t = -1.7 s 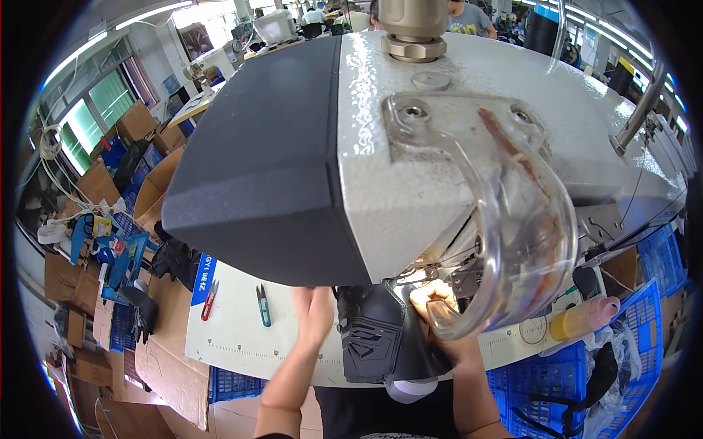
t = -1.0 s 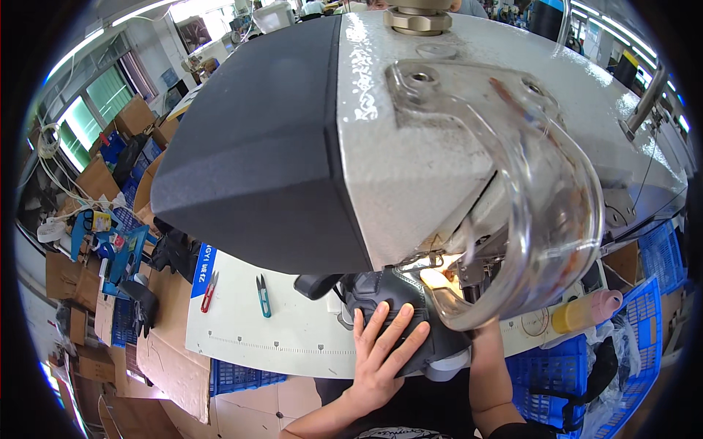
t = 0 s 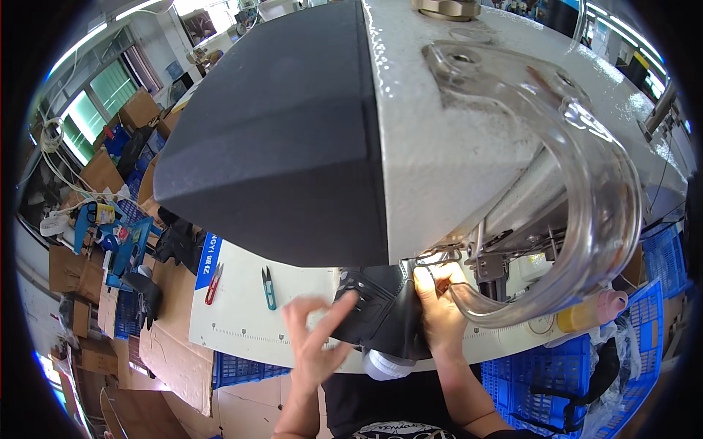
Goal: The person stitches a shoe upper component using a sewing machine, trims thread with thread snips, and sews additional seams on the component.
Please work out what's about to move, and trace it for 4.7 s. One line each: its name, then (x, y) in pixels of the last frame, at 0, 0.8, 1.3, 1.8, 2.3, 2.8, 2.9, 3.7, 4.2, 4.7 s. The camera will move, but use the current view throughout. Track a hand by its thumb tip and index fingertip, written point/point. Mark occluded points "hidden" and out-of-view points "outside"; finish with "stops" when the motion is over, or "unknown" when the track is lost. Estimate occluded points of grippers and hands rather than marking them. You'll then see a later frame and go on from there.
black shoe upper: (382, 313) (363, 304) (364, 304) (394, 312) (393, 309) (381, 309) (379, 308) (378, 305) (371, 309) (361, 306)
left hand: (355, 336)/(340, 304) (354, 301)/(317, 248) (349, 287)/(331, 245) (407, 330)/(382, 322) (401, 317)/(374, 307) (365, 303)/(353, 281) (362, 298)/(351, 276) (372, 277)/(334, 244) (363, 262)/(352, 244) (358, 251)/(361, 248)
right hand: (417, 276)/(423, 269) (400, 296)/(411, 283) (401, 288)/(407, 278) (433, 288)/(439, 279) (432, 278)/(438, 271) (418, 280)/(429, 270) (419, 279)/(429, 270) (406, 297)/(409, 297) (404, 293)/(401, 295) (397, 293)/(393, 292)

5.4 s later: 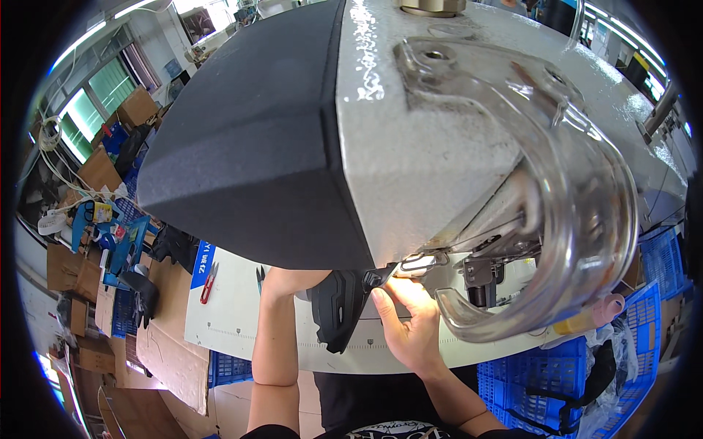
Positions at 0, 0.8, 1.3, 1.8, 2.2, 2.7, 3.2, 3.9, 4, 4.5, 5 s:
black shoe upper: (338, 299) (377, 312) (387, 319) (388, 322) (389, 318) (391, 315) (385, 314) (403, 331) (405, 330) (395, 323) (385, 318)
left hand: (332, 249)/(339, 245) (357, 292)/(323, 266) (397, 280)/(367, 285) (389, 279)/(370, 282) (395, 275)/(372, 260) (383, 273)/(375, 269) (378, 269)/(362, 266) (399, 288)/(379, 282) (398, 287)/(380, 281) (389, 278)/(375, 280) (378, 271)/(370, 272)
right hand: (382, 299)/(382, 288) (405, 296)/(405, 291) (406, 295)/(406, 286) (408, 295)/(406, 289) (405, 291)/(404, 288) (405, 292)/(403, 283) (403, 289)/(403, 288) (427, 311)/(400, 341) (425, 311)/(397, 335) (418, 305)/(380, 322) (415, 294)/(378, 309)

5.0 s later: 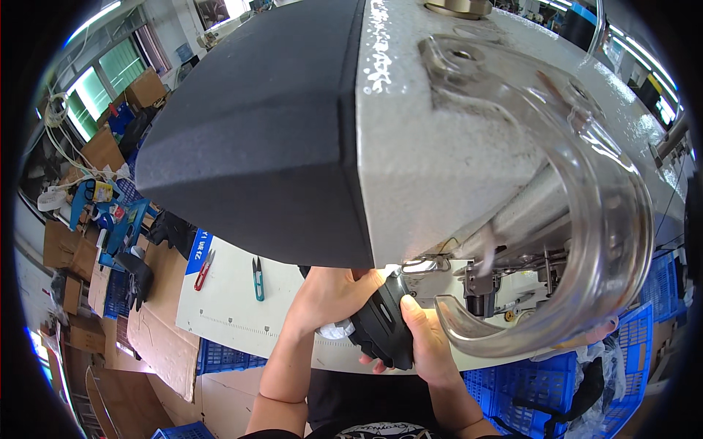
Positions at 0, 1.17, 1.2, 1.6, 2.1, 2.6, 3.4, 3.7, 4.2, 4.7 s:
black shoe upper: (379, 318) (365, 294) (351, 283) (277, 320) (348, 331) (354, 304) (350, 315) (352, 317) (349, 311) (347, 308)
left hand: (375, 270)/(367, 271) (324, 319)/(330, 310) (316, 317)/(322, 308) (224, 330)/(235, 303) (340, 284)/(343, 271) (342, 239)/(343, 240) (391, 273)/(366, 272) (382, 272)/(358, 290) (366, 275)/(351, 287) (372, 269)/(356, 288)
right hand: (411, 297)/(373, 308) (398, 292)/(385, 287) (385, 297)/(380, 285) (310, 347)/(332, 318) (387, 330)/(391, 313) (393, 281)/(403, 282) (384, 297)/(393, 295) (395, 294)/(396, 298) (394, 289)/(395, 286) (394, 288)/(394, 280)

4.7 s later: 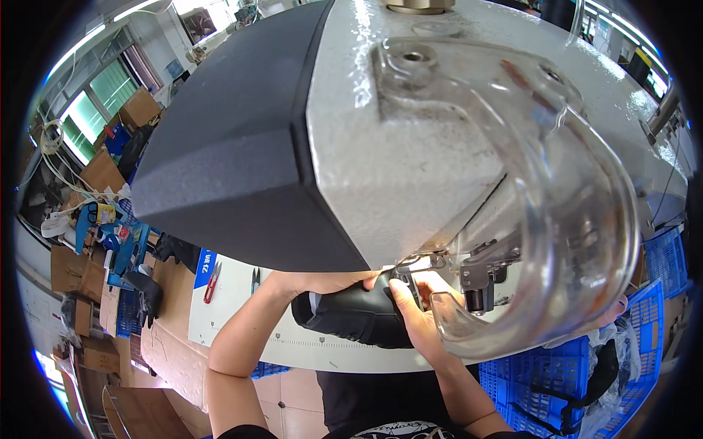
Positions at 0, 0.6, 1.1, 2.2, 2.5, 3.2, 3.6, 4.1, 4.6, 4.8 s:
black shoe upper: (354, 309) (370, 303) (377, 315) (367, 300) (365, 299) (387, 306) (387, 300) (385, 300) (381, 295) (380, 293)
left hand: (376, 269)/(362, 289) (327, 273)/(324, 257) (391, 274)/(361, 278) (353, 228)/(351, 219) (349, 218)/(345, 212) (396, 316)/(385, 294) (386, 307)/(380, 283) (362, 286)/(356, 267) (410, 314)/(419, 287) (395, 314)/(417, 289)
right hand: (399, 287)/(399, 278) (407, 319)/(408, 297) (402, 323)/(413, 311) (403, 294)/(404, 282) (405, 290)/(406, 281) (441, 272)/(451, 254) (434, 280)/(447, 251) (410, 295)/(419, 289) (453, 250)/(461, 231) (446, 245)/(454, 227)

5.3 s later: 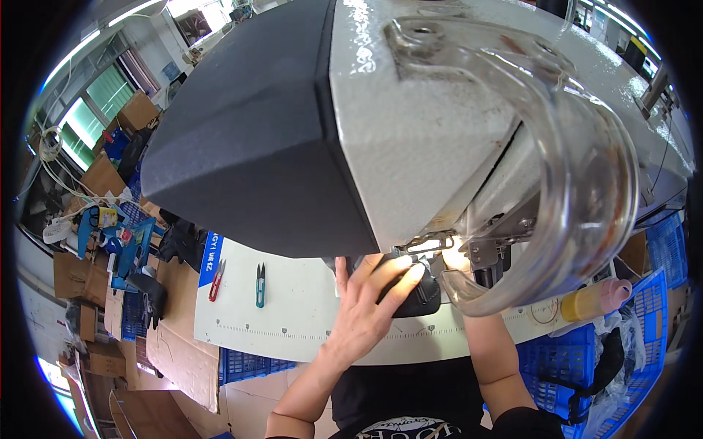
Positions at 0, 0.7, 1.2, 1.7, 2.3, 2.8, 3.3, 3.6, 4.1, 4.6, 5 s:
black shoe upper: (393, 283) (382, 283) (382, 282) (378, 284) (396, 283) (387, 283) (377, 271) (378, 269) (381, 266) (374, 213) (371, 215)
left hand: (390, 297)/(416, 274) (358, 297)/(394, 264) (359, 287)/(394, 260) (406, 313)/(416, 273) (389, 300)/(404, 266) (365, 282)/(388, 256) (348, 251)/(366, 244) (351, 251)/(364, 243) (365, 263)/(384, 237) (390, 267)/(405, 246) (391, 263)/(407, 246)
right hand: (435, 235)/(444, 220) (432, 252)/(440, 239) (426, 247)/(434, 236) (451, 285)/(456, 273) (447, 265)/(451, 258) (430, 254)/(434, 248) (422, 257)/(427, 253) (424, 254)/(428, 252) (433, 248)/(430, 256) (427, 232)/(427, 216) (428, 226)/(432, 211)

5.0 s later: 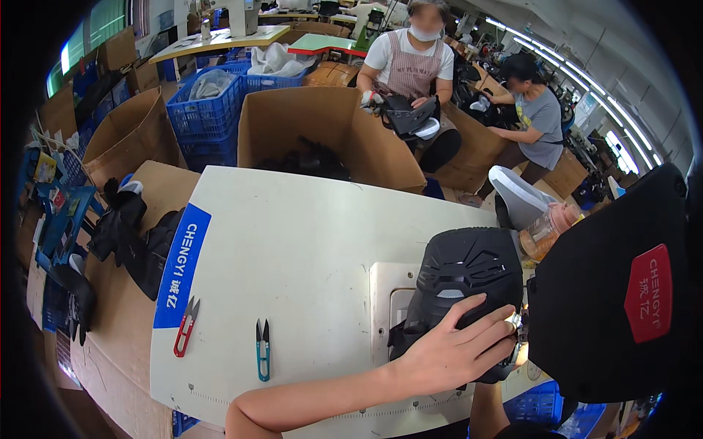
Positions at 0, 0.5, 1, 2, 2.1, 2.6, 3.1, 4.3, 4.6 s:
right hand: (496, 310)/(492, 293) (495, 310)/(493, 291) (495, 305)/(496, 286) (507, 162)/(510, 152) (488, 152)/(496, 135) (499, 185)/(503, 176) (489, 155)/(494, 127) (491, 158)/(497, 129) unknown

